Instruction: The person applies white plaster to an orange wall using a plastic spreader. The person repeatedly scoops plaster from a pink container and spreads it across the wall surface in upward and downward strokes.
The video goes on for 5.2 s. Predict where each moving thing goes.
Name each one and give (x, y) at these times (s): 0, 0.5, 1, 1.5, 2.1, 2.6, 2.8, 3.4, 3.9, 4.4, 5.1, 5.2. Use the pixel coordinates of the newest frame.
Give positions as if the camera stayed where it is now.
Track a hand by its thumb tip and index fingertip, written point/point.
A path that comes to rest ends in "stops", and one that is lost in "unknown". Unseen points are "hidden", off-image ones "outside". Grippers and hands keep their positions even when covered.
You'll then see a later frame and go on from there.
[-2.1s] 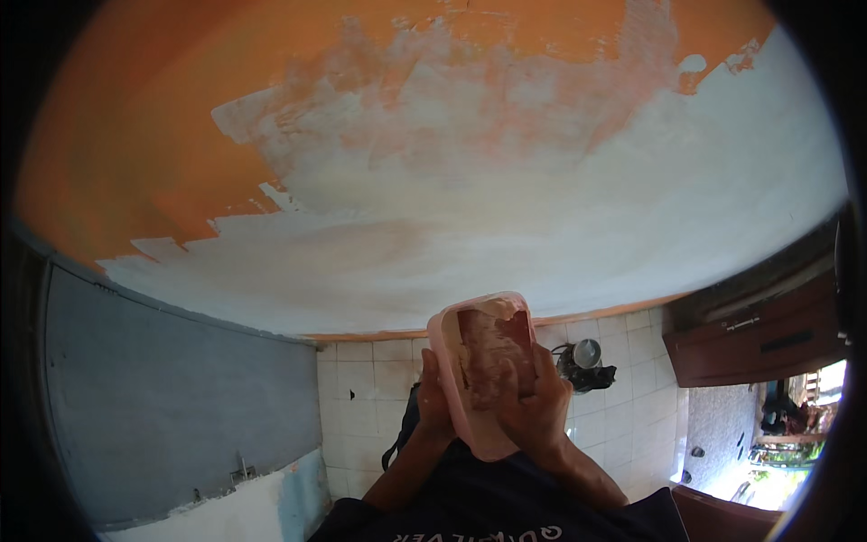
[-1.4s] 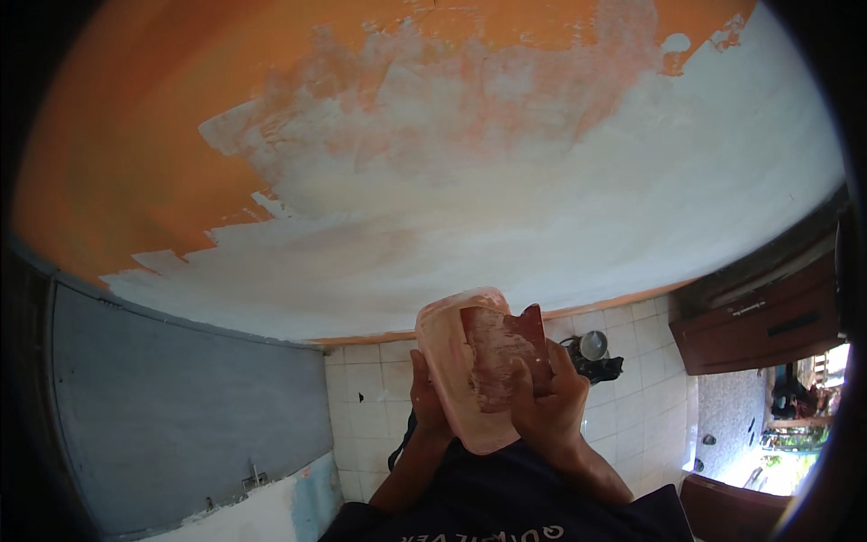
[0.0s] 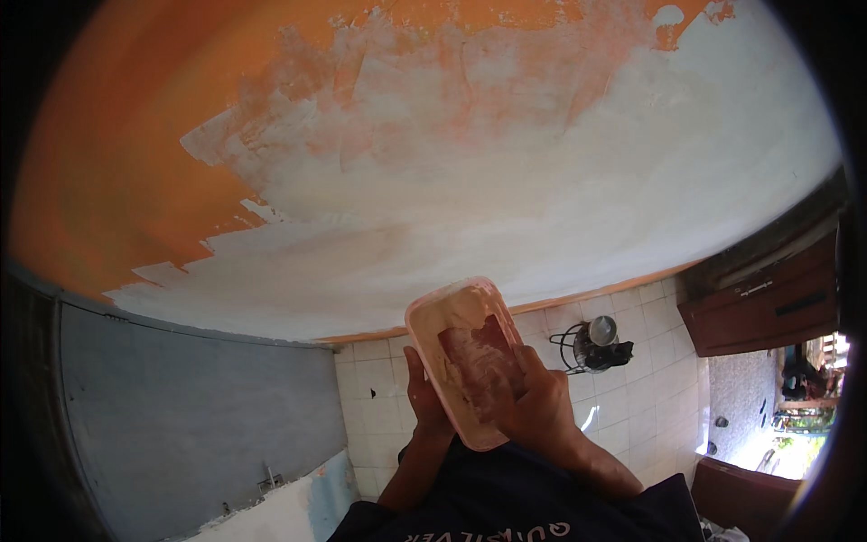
red plastic spreader: (482, 364) (473, 366) (468, 366) (470, 364) (487, 363) (481, 371) (471, 358) (463, 365) (457, 365) (477, 358) (452, 361) (453, 359)
left hand: (398, 355)/(446, 324) (402, 358)/(444, 330) (404, 359)/(440, 331) (406, 354)/(439, 329) (400, 356)/(431, 332) (398, 358)/(429, 332) (398, 357)/(434, 329) (402, 357)/(435, 331) (398, 357)/(432, 329) (401, 356)/(436, 329) (399, 357)/(423, 331) (400, 359)/(427, 333)
right hand: (496, 377)/(505, 347) (487, 379)/(499, 345) (483, 375)/(493, 331) (484, 371)/(489, 341) (508, 363)/(505, 346) (500, 374)/(500, 358) (487, 368)/(496, 345) (466, 376)/(480, 319) (471, 372)/(481, 332) (492, 367)/(501, 343) (461, 374)/(469, 334) (464, 370)/(472, 339)

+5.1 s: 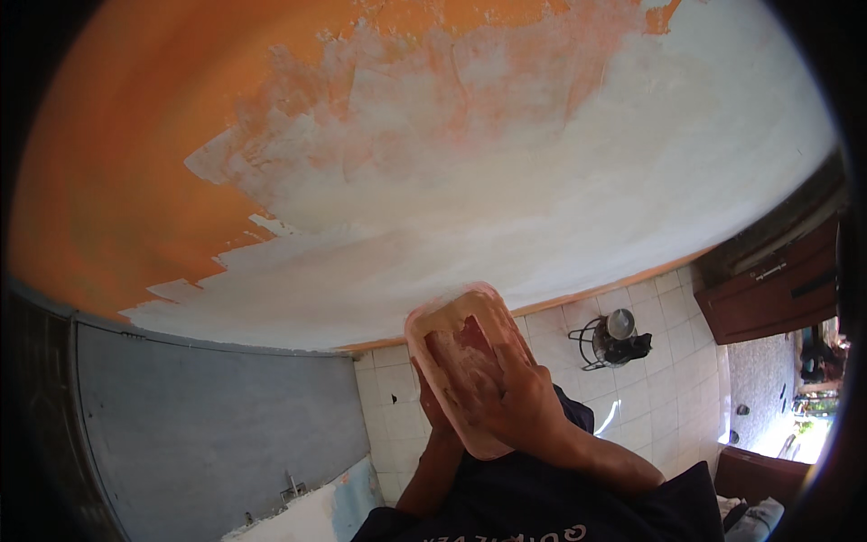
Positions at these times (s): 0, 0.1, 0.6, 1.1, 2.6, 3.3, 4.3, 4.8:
pink plastic plaster container: (471, 369) (473, 369) (476, 375) (476, 369) (483, 353) (469, 348) (460, 344) (459, 348)
red plastic spreader: (466, 364) (467, 362) (477, 364) (519, 359) (563, 326) (612, 219) (644, 179) (611, 231)
left hand: (414, 362)/(438, 335) (416, 364)/(442, 337) (411, 367)/(447, 336) (419, 362)/(449, 335) (429, 351)/(456, 327) (421, 351)/(444, 326) (415, 350)/(435, 323) (413, 353)/(434, 329)
right hand: (475, 378)/(482, 336) (479, 373)/(486, 341) (493, 372)/(495, 344) (547, 352)/(534, 346) (575, 349)/(568, 332) (623, 226)/(615, 225) (661, 183)/(652, 176) (619, 239)/(618, 233)

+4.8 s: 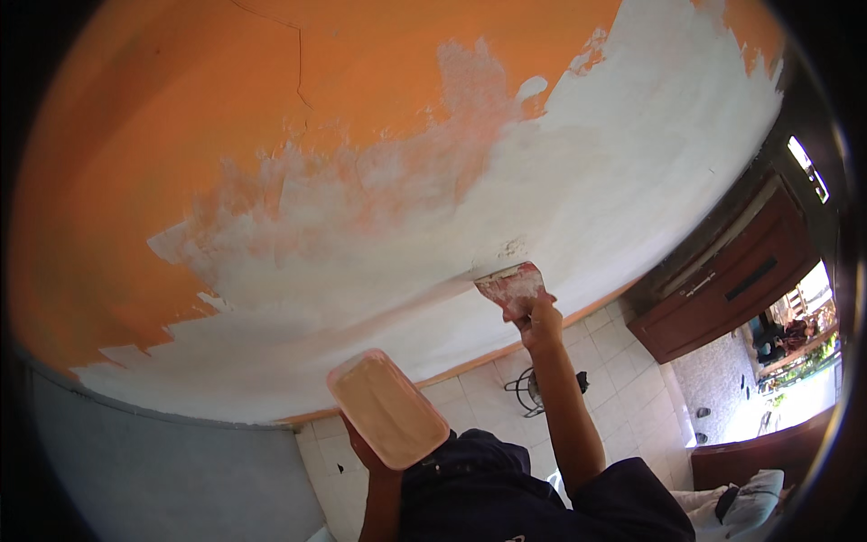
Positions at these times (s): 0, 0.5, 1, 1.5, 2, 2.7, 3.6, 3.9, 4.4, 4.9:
red plastic spreader: (515, 289) (528, 249) (517, 292) (528, 226) (512, 282) (532, 283) (544, 284) (522, 272) (538, 262) (509, 257)
right hand: (522, 295)/(523, 289) (544, 253)/(537, 245) (526, 297)/(525, 294) (542, 225)/(533, 226) (520, 291)/(516, 288) (544, 295)/(540, 290) (549, 297)/(547, 287) (528, 282)/(528, 276) (550, 278)/(546, 273) (519, 256)/(511, 253)

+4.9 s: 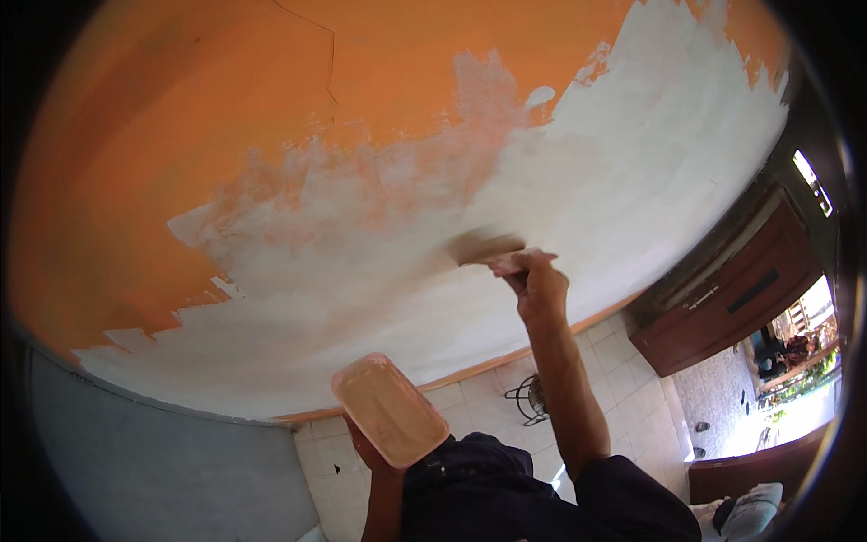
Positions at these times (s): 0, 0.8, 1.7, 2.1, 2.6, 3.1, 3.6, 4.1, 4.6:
red plastic spreader: (509, 260) (512, 289) (535, 276) (543, 189) (539, 284) (568, 178) (532, 296) (509, 241) (549, 288)
right hand: (520, 259)/(512, 256) (520, 297)/(519, 293) (551, 287)/(544, 283) (575, 179)/(564, 181) (548, 294)/(544, 289) (596, 179)/(584, 173) (548, 305)/(540, 302) (528, 231)/(521, 234) (558, 302)/(549, 293)

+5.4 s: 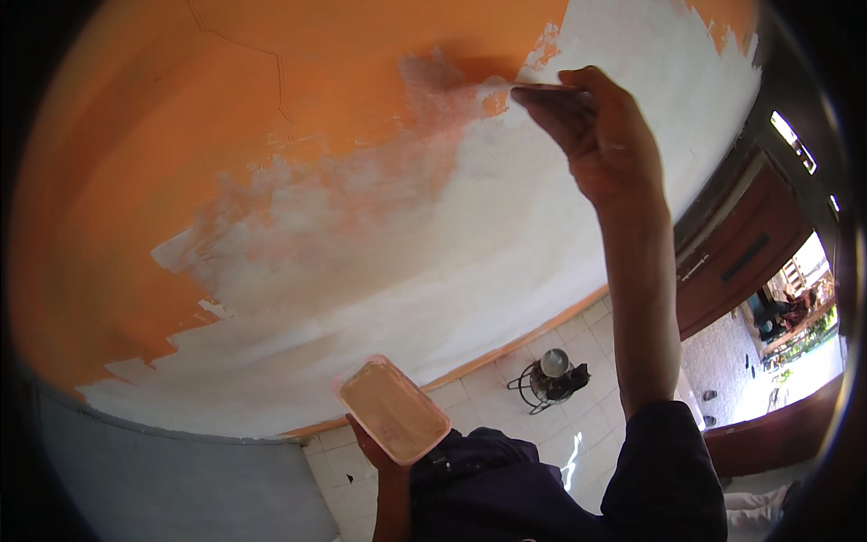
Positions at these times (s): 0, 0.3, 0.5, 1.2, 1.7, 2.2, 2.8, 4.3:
red plastic spreader: (553, 95) (545, 242) (516, 276) (523, 184) (505, 262) (528, 168) (507, 231) (489, 186)
right hand: (573, 77)/(555, 83) (563, 265)/(555, 254) (523, 291)/(518, 285) (549, 191)/(536, 187) (520, 270)/(515, 267) (552, 191)/(540, 185) (528, 242)/(516, 237) (527, 174)/(517, 176)

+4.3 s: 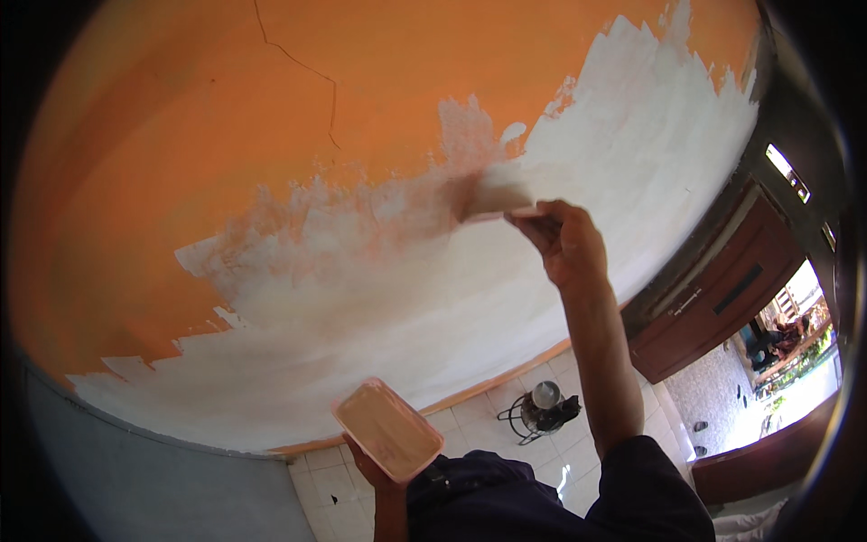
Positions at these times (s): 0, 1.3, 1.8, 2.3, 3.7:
red plastic spreader: (512, 213) (594, 102) (538, 276) (571, 142) (478, 349)
right hand: (548, 203)/(539, 205) (615, 121)/(586, 106) (556, 277)/(546, 276) (609, 135)/(597, 137) (495, 351)/(491, 346)

